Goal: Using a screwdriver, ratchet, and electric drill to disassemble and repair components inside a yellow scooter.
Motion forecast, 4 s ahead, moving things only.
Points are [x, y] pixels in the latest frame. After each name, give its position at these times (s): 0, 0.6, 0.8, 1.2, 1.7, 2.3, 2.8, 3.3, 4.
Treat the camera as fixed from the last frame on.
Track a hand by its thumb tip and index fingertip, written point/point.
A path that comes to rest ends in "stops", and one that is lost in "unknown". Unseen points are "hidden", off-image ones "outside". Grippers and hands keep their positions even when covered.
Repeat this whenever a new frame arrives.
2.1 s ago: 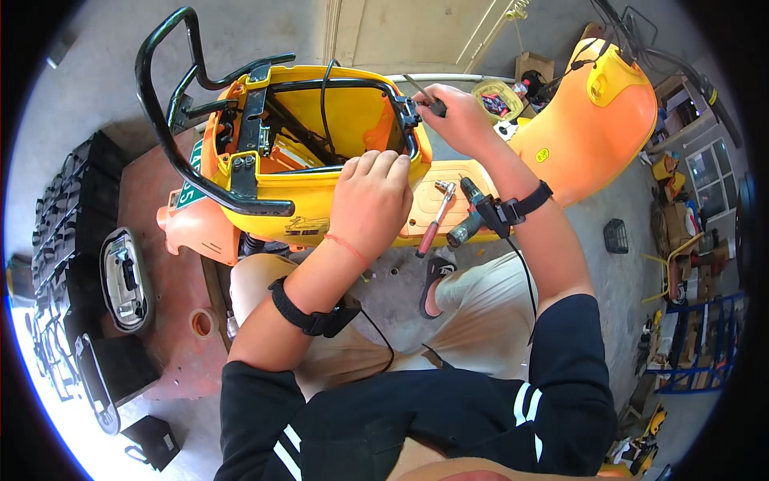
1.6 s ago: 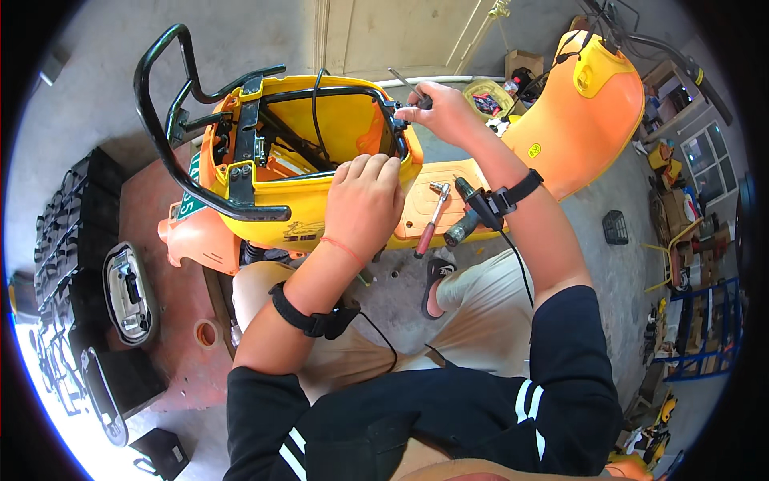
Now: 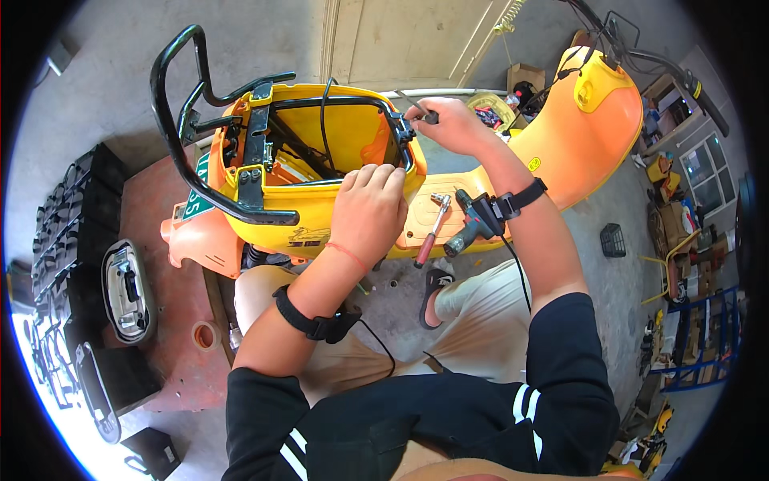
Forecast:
red and black screwdriver: [428, 114] [494, 173] [488, 198] [509, 204] [488, 229] [441, 230] [451, 226] stops
blue cordless drill: [471, 216] [471, 216] [471, 216] [471, 216] [471, 216] [471, 216] [475, 216] [477, 217] [537, 192]
small black screw: hidden hidden hidden hidden [471, 192] [466, 181] [446, 169] [417, 171] [455, 182]
right hand: [417, 123]/[414, 117] [458, 167]/[459, 164] [447, 197]/[443, 195] [456, 208]/[449, 208] [467, 216]/[468, 215] [439, 219]/[450, 212] [464, 225]/[490, 238] [468, 220]/[467, 225] [517, 199]/[506, 198]

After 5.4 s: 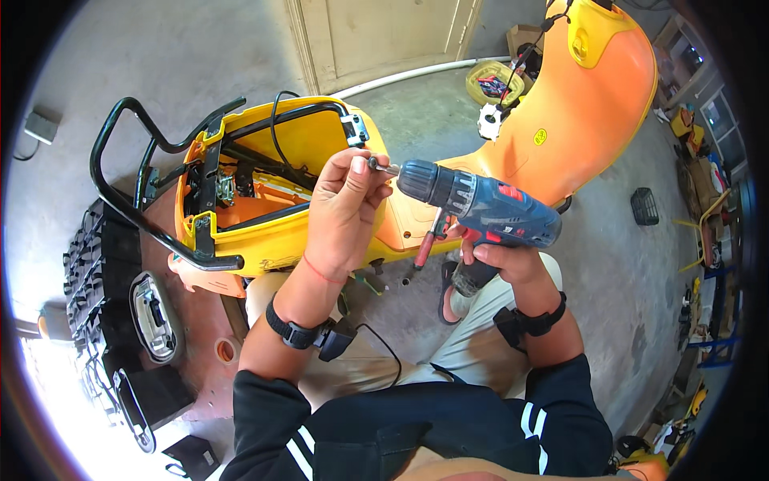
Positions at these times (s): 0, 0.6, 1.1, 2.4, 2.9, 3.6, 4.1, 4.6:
blue cordless drill: [490, 213] [489, 274] [484, 291] hidden [555, 8] [435, 16] [421, 22] [381, 17]
small black screw: [375, 164] [368, 170] [374, 183] [365, 116] [366, 109] hidden hidden hidden
left hand: [355, 163]/[363, 154] [351, 166]/[361, 161] [359, 175]/[371, 175] [351, 115]/[358, 117] [363, 118]/[359, 107] stops
right hand: [480, 254]/[463, 222] [481, 262]/[465, 225] [480, 261]/[463, 225] [526, 133]/[494, 103] [460, 56]/[450, 50] [410, 60]/[409, 58] [412, 60]/[413, 59] [396, 48]/[416, 43]

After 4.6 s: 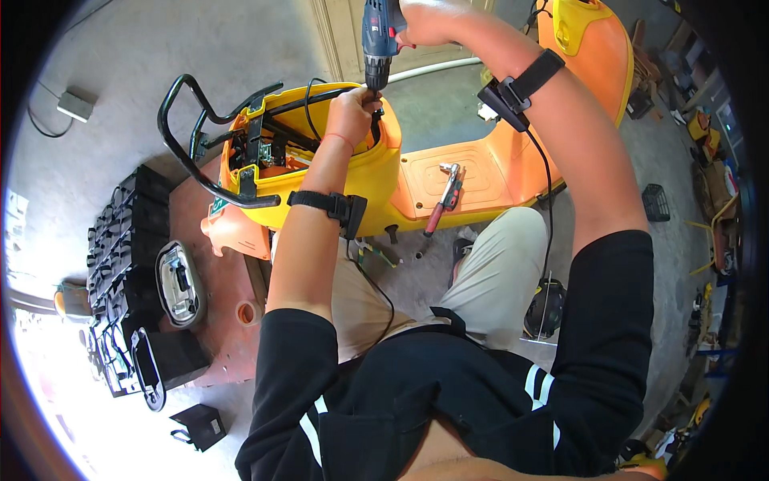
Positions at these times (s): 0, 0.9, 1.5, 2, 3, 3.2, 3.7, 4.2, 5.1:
blue cordless drill: [382, 26] [374, 41] [373, 41] [373, 41] [374, 40] [374, 40] [374, 40] [375, 40] [367, 34]
right hand: [403, 44]/[419, 40] [400, 31]/[405, 7] [398, 28]/[404, 8] [395, 27]/[404, 9] [397, 26]/[407, 10] [399, 27]/[407, 10] [400, 27]/[407, 10] [401, 26]/[408, 10] [394, 28]/[399, 15]

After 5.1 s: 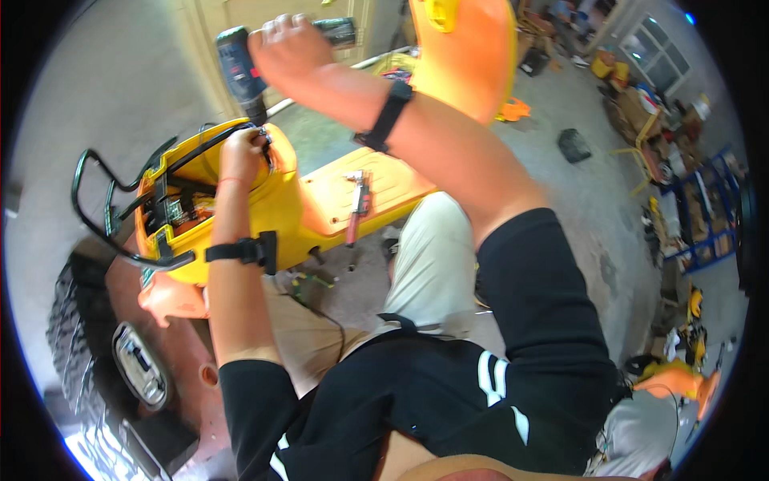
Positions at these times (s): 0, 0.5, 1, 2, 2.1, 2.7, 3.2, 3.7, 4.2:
blue cordless drill: [242, 67] [245, 67] [238, 69] [257, 64] [256, 64] [246, 68] [240, 72] [238, 74] [233, 73]
left hand: [262, 137]/[262, 133] [263, 137]/[259, 132] [267, 140]/[260, 135] [274, 144]/[269, 136] [274, 144]/[271, 137] [272, 145]/[267, 137] [270, 147]/[260, 146] stops
right hand: [266, 54]/[269, 40] [267, 57]/[271, 38] [259, 56]/[264, 41] [284, 46]/[286, 41] [282, 47]/[284, 41] [268, 49]/[271, 42] [262, 54]/[265, 43] [263, 52]/[263, 45] [254, 59]/[256, 42]

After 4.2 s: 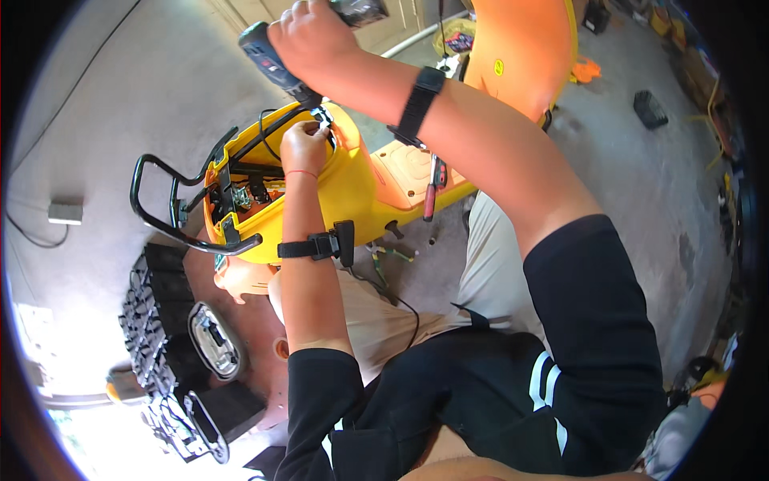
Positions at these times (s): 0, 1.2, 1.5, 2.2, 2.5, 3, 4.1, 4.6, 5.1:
blue cordless drill: [274, 60] [266, 58] [269, 58] [267, 59] [273, 55] [271, 57] [267, 59] [274, 55] [290, 34]
left hand: [327, 127]/[318, 126] [312, 130]/[305, 127] stops
right hand: [292, 43]/[291, 27] [299, 50]/[290, 33] [309, 53]/[299, 35] [304, 48]/[298, 34] [310, 51]/[305, 36] [309, 47]/[305, 33] [300, 41]/[299, 28] [307, 48]/[307, 34] [283, 61]/[284, 49]

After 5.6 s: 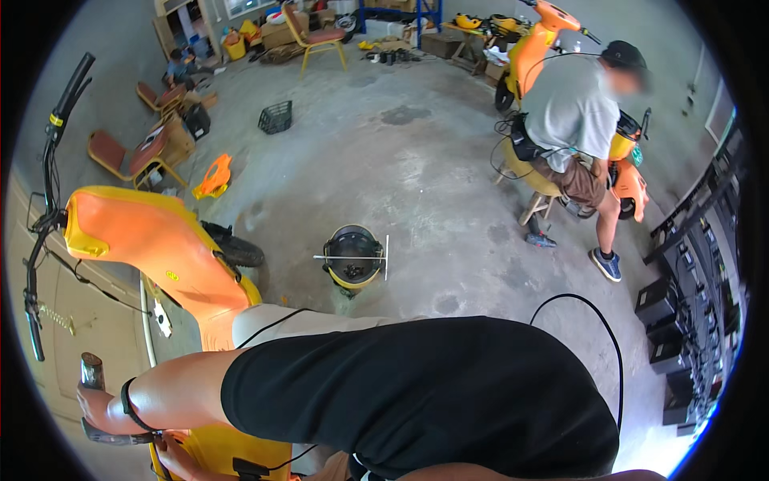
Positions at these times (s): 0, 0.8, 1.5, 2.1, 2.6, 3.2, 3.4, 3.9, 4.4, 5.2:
blue cordless drill: [101, 427] [105, 412] [110, 424] [109, 421] [111, 430] [112, 445] [112, 437] stops
left hand: [163, 430]/[163, 430] [171, 430]/[165, 427] [171, 434]/[166, 431] [170, 434]/[164, 432] [171, 436]/[165, 434] [174, 439]/[170, 436] stops
right hand: [109, 413]/[96, 404] [102, 399]/[95, 388] [101, 400]/[90, 392] [102, 397]/[94, 391] [101, 406]/[93, 400] [103, 425]/[94, 415] [97, 416]/[91, 407] [97, 406]/[92, 398] [96, 407]/[92, 399] [108, 414]/[93, 401]

